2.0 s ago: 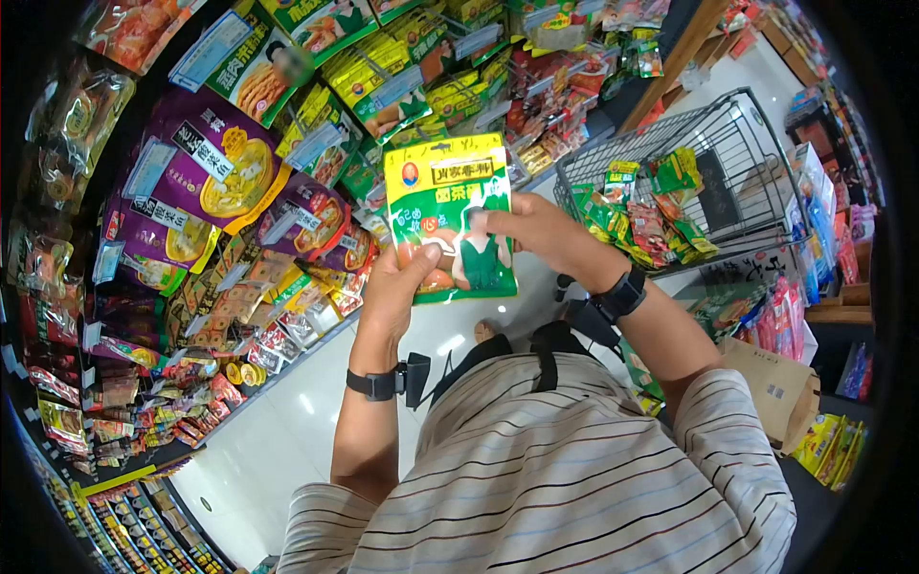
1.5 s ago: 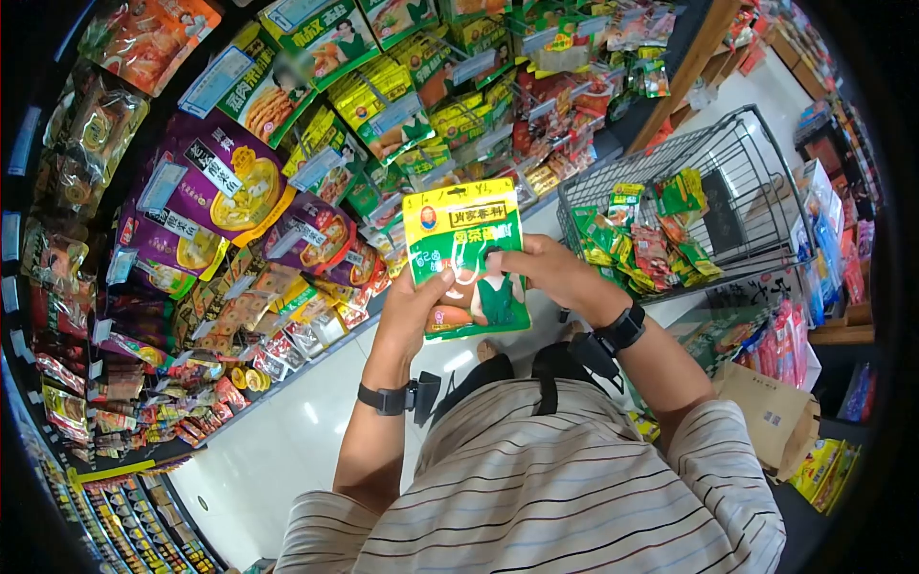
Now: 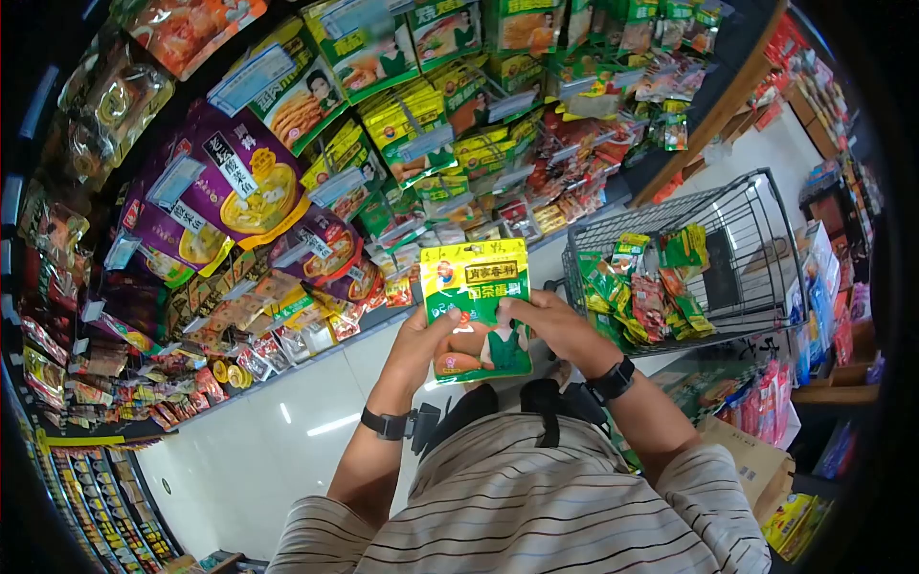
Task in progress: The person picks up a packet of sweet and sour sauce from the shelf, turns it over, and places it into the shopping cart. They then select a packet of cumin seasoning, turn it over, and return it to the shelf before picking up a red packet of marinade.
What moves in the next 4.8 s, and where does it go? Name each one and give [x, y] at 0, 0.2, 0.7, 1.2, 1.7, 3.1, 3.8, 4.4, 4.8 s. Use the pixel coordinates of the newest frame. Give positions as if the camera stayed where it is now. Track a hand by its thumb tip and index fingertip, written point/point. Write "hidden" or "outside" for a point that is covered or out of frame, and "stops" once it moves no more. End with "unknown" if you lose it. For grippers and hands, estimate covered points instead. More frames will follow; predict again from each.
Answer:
yellow and green seasoning packet: [477, 310] [461, 312] [427, 307] [427, 280] [461, 263] [505, 246] [482, 206] [460, 207] [462, 224]
left hand: [456, 312]/[462, 302] [439, 314]/[447, 305] [406, 314]/[415, 306] [406, 297]/[421, 291] [431, 282]/[445, 278] [484, 267]/[515, 251] [464, 217]/[499, 210] [443, 219]/[478, 211] [455, 220]/[461, 219]
right hand: [506, 304]/[496, 309] [485, 302]/[478, 311] [443, 299]/[441, 307] [456, 267]/[449, 273] [497, 258]/[487, 263] [579, 307]/[566, 297] [550, 237]/[537, 235] [519, 231]/[506, 233] [498, 210]/[482, 212]

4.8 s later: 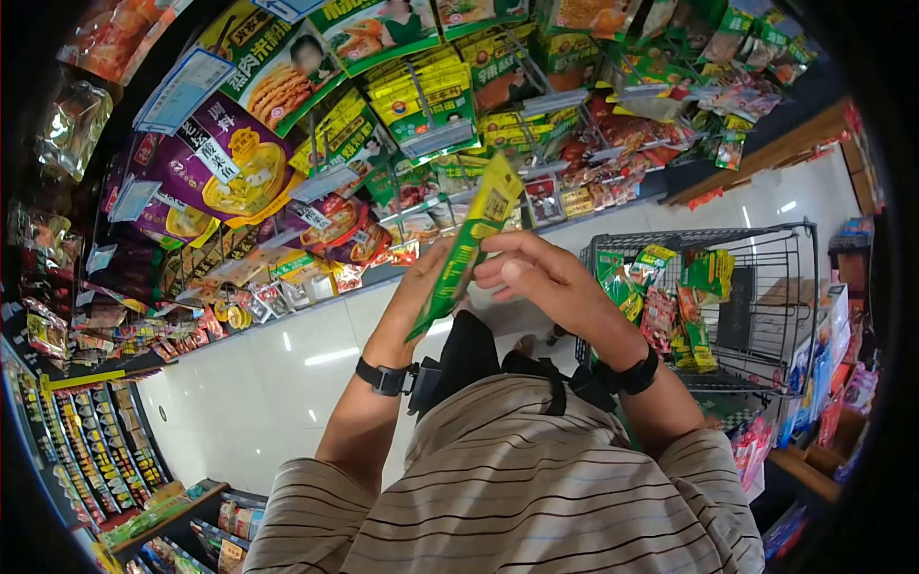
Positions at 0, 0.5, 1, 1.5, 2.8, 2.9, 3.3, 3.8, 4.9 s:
yellow and green seasoning packet: [467, 247] [451, 254] [425, 218] [414, 195] [422, 143] [431, 133] [436, 127] stops
left hand: [457, 247]/[467, 237] [413, 246]/[422, 232] [390, 214]/[405, 205] [381, 199]/[396, 192] [414, 176]/[405, 163] [398, 163]/[402, 155] [469, 229]/[471, 222] [553, 292]/[550, 285] [553, 295]/[544, 299]
right hand: [506, 267]/[489, 253] [474, 242]/[460, 244] [479, 155]/[481, 133] [471, 137]/[470, 134] [504, 202]/[493, 202] [527, 223]/[514, 223] [609, 298]/[594, 296] [712, 291]/[702, 285] [656, 337]/[661, 344]

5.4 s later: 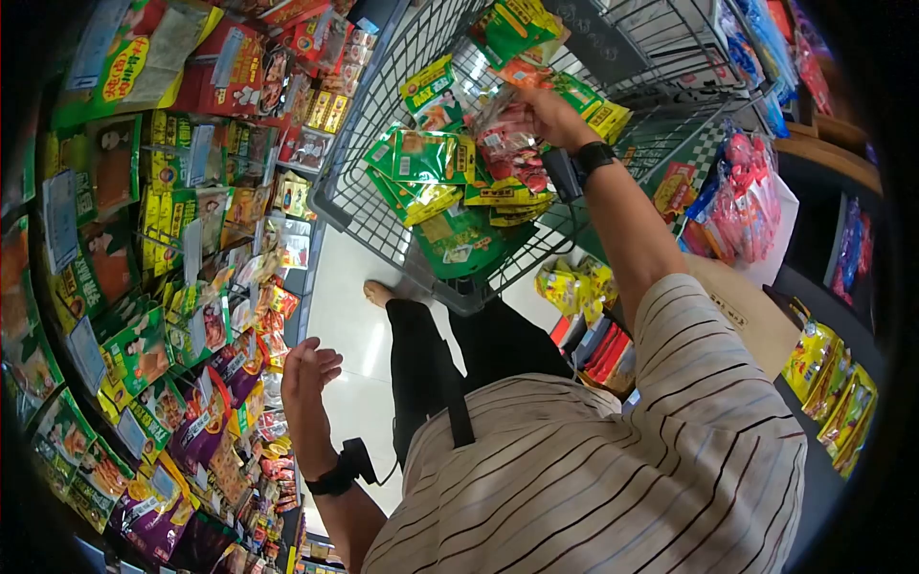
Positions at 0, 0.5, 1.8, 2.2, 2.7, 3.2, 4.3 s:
red marinade packet: [507, 129] [384, 323] [250, 503] [248, 513] [235, 541] [236, 572] outside
left hand: [308, 352]/[317, 342] [345, 352]/[294, 307] [253, 510]/[249, 487] [250, 519]/[249, 498] [254, 550]/[249, 533] outside/[246, 566] outside
right hand: [512, 90]/[503, 98] [403, 289]/[378, 282] [282, 510]/[287, 498] [277, 523]/[279, 509] [265, 551]/[261, 535] outside/[259, 571] outside

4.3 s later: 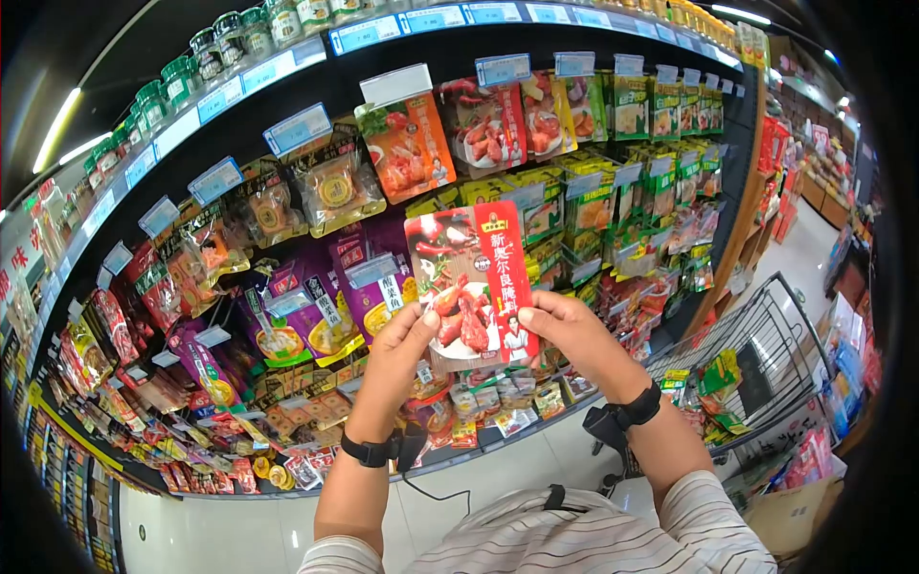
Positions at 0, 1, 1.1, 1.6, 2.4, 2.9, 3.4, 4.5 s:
red marinade packet: [471, 284] [463, 272] [468, 264] [455, 211] [451, 177] [474, 139] [472, 131] [468, 133]
blue price tag holder: [504, 69] [504, 69] [504, 69] [504, 69] [511, 65] [513, 51] [508, 54] [502, 70]
left hand: [432, 317]/[444, 304] [429, 291]/[442, 292] [434, 280]/[447, 281] [451, 183]/[461, 177] [469, 141]/[470, 138] [496, 108]/[497, 110] [492, 102]/[494, 104] [510, 146]/[492, 138]
right hand: [524, 310]/[509, 317] [519, 300]/[504, 310] [524, 292]/[509, 302] [550, 196]/[533, 199] [551, 57]/[532, 53] [554, 41]/[530, 35] [552, 47]/[528, 41] [552, 83]/[536, 74]

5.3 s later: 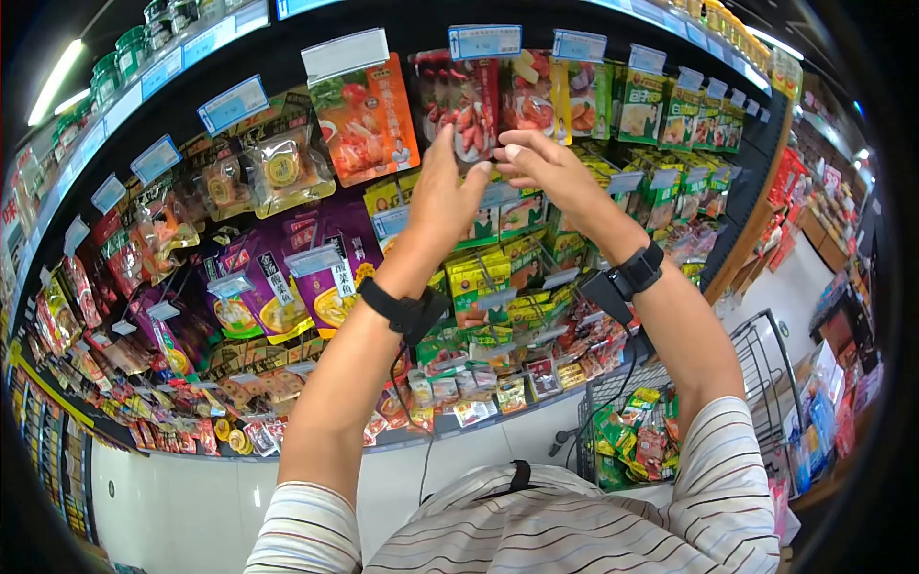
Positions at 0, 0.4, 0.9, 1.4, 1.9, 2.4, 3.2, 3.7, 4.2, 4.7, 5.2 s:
green sweet and sour sauce packet: hidden hidden hidden [604, 467] [604, 467] [604, 467] [612, 470] [659, 424] [600, 427] [502, 390] [476, 391]
left hand: [483, 163]/[446, 122] [459, 309]/[453, 279] [464, 451]/[466, 452] [484, 448]/[482, 450] [541, 449]/[529, 453] [555, 459]/[542, 467] [547, 461]/[535, 468] [592, 421]/[583, 406] [563, 412]/[567, 410] [466, 390]/[477, 386] [433, 390]/[443, 390]
right hand: [513, 148]/[502, 142] [548, 274]/[533, 267] [582, 470]/[573, 472] [637, 460]/[631, 461] [660, 436]/[655, 436] [627, 462]/[626, 466] [615, 461]/[612, 459] [673, 419]/[678, 415] [633, 388]/[628, 394] [541, 404]/[524, 402] [502, 412]/[497, 410]

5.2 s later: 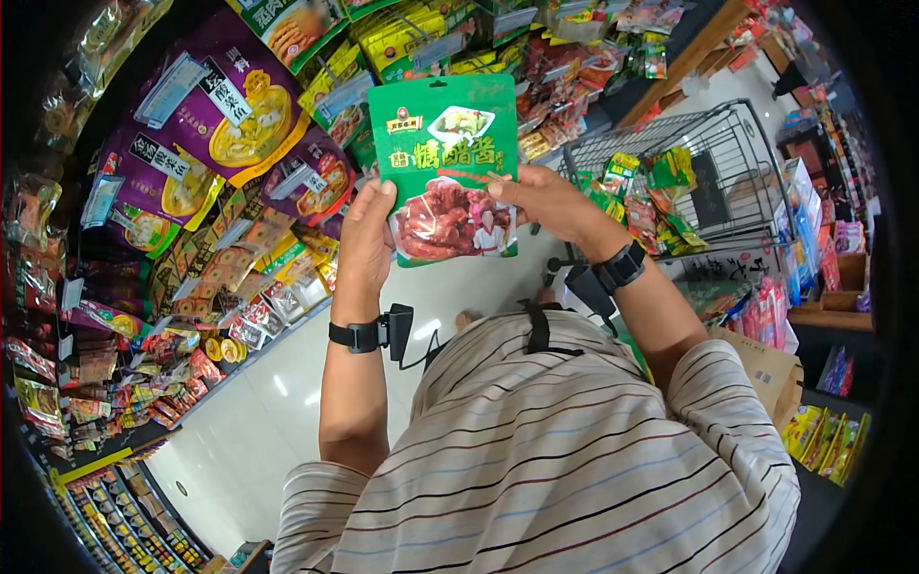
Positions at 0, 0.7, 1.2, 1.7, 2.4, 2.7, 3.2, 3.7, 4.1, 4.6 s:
green sweet and sour sauce packet: [445, 169] [461, 153] [409, 196] [433, 190] [445, 193] [446, 195] [443, 197] [433, 203] [441, 205] [489, 181]
left hand: [389, 181]/[402, 178] [423, 200]/[420, 183] [374, 214]/[441, 198] [363, 216]/[450, 200] [362, 237]/[438, 220] [369, 236]/[439, 218] [401, 242]/[436, 224] [403, 241]/[427, 227] [421, 235]/[438, 227] [509, 237]/[486, 210]
right hand: [492, 185]/[482, 186] [481, 184]/[470, 182] [515, 172]/[507, 168] [502, 203]/[485, 199] [511, 210]/[492, 205] [511, 207]/[492, 202] [507, 207]/[487, 202] [512, 205]/[505, 193] [490, 230]/[485, 206] [482, 215]/[474, 197]

